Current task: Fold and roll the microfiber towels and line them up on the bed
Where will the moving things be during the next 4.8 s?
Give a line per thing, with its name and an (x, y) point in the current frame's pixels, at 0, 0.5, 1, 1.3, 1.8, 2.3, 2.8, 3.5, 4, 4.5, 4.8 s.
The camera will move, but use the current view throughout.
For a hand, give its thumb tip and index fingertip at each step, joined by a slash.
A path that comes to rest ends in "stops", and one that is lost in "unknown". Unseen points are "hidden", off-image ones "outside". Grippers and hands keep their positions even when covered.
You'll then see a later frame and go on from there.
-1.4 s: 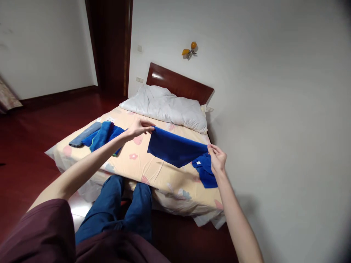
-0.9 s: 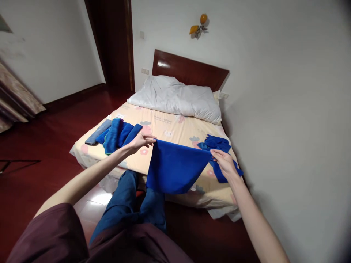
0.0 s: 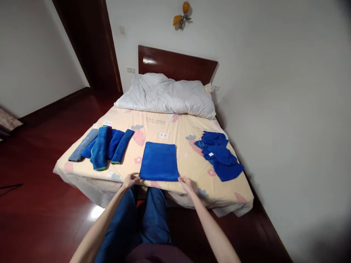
blue microfiber towel: (160, 161) (160, 164) (159, 168) (160, 169) (161, 170) (161, 170) (161, 166) stops
left hand: (143, 175)/(140, 173) (140, 181)/(139, 180) (144, 174)/(142, 173) (149, 151)/(146, 152) (147, 146)/(147, 146) (148, 146)/(149, 145) (155, 153)/(153, 147) (158, 163)/(157, 155) (150, 176)/(151, 167) (146, 191)/(147, 182) (142, 189)/(139, 186)
right hand: (178, 175)/(181, 176) (179, 184)/(185, 183) (178, 176)/(181, 174) (175, 155)/(178, 155) (176, 150)/(176, 151) (175, 149)/(175, 149) (165, 154)/(166, 149) (163, 162)/(165, 155) (174, 173)/(177, 165) (175, 182)/(179, 175) (180, 185)/(180, 184)

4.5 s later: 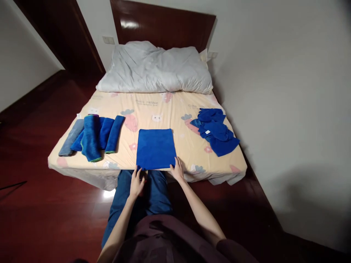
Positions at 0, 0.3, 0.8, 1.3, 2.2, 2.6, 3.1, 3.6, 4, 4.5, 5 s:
left hand: (144, 175)/(144, 167) (141, 174)/(137, 171) (136, 168)/(135, 165) (136, 170)/(137, 167) (136, 161)/(136, 161) (137, 160)/(137, 160) (140, 168)/(144, 160) (137, 164)/(144, 157) (135, 171)/(142, 165) (137, 167)/(138, 164) (136, 163)/(136, 166)
right hand: (172, 163)/(175, 156) (177, 165)/(177, 164) (174, 165)/(175, 166) (173, 169)/(172, 167) (174, 160)/(174, 160) (174, 160)/(174, 160) (172, 169)/(169, 161) (172, 164)/(168, 158) (176, 169)/(170, 165) (178, 169)/(174, 163) (177, 163)/(178, 168)

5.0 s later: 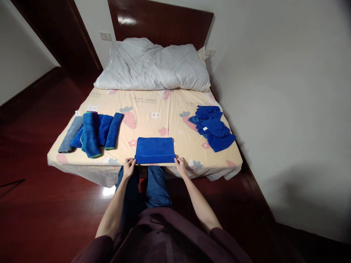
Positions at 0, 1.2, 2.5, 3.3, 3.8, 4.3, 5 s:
left hand: (135, 160)/(135, 162) (137, 163)/(143, 155) (136, 160)/(134, 158) (140, 166)/(143, 158) (136, 164)/(143, 157) (138, 157)/(137, 154) (141, 154)/(140, 148)
right hand: (175, 158)/(176, 164) (173, 161)/(169, 154) (174, 157)/(174, 158) (173, 165)/(169, 157) (176, 162)/(171, 156) (175, 157)/(174, 156) (173, 154)/(173, 149)

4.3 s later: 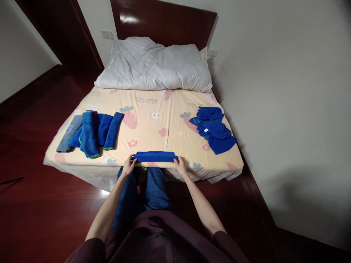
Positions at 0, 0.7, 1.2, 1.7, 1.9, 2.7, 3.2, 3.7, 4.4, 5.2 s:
blue microfiber towel: (155, 156) (157, 157) (152, 157) (157, 158) (158, 158) (122, 135) (123, 136) (118, 129) stops
left hand: (137, 159)/(136, 155) (141, 155)/(140, 149) (139, 159)/(135, 152) (140, 154)/(139, 159) unknown
right hand: (175, 159)/(174, 157) (173, 156)/(173, 151) (168, 159)/(166, 154) (169, 162)/(165, 155) (168, 163)/(164, 158) (117, 149)/(119, 143) (115, 147)/(119, 145) (119, 150)/(135, 138) (204, 158)/(212, 155) (209, 131)/(207, 128)

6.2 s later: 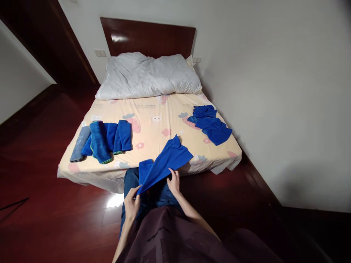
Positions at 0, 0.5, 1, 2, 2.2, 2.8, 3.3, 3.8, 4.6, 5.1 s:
blue microfiber towel with white tag: (165, 161) (168, 172) (175, 176) (169, 184) (168, 174) (174, 132) (171, 144) stops
left hand: (140, 191)/(142, 186) (119, 202)/(123, 195) (116, 170)/(118, 169) (103, 189)/(113, 179) (116, 156)/(120, 157) (131, 145)/(138, 139) (135, 162)/(141, 157) (145, 150)/(145, 145) (141, 136)/(137, 132) (140, 135)/(137, 131)
right hand: (168, 178)/(168, 169) (204, 167)/(202, 162) (224, 163)/(224, 162) (233, 171)/(230, 170) (225, 152)/(223, 152) (221, 139)/(218, 136) (211, 152)/(208, 152) (200, 149)/(198, 144) (200, 131)/(201, 129) (202, 128)/(203, 129)

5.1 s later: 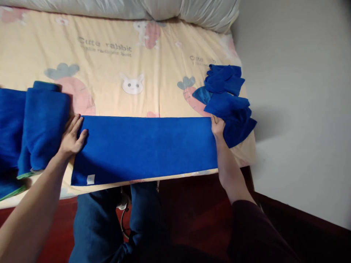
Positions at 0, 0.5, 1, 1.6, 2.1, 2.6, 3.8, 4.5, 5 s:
blue microfiber towel with white tag: (151, 148) (151, 148) (151, 148) (151, 148) (151, 148) (151, 148) (151, 148) (156, 157) (200, 232)
left hand: (89, 130)/(82, 117) (83, 131)/(81, 118) (87, 158)/(75, 145) (86, 230)/(80, 214) (92, 233)/(73, 224) (93, 227)/(74, 219) (161, 122)/(157, 117) (156, 112)/(157, 110) unknown
right hand: (212, 115)/(211, 116) (216, 113)/(213, 117) (210, 160)/(213, 152) (166, 207)/(168, 192) (157, 208)/(157, 198) (156, 181)/(156, 181) (160, 176)/(155, 174) (169, 198)/(165, 193) unknown

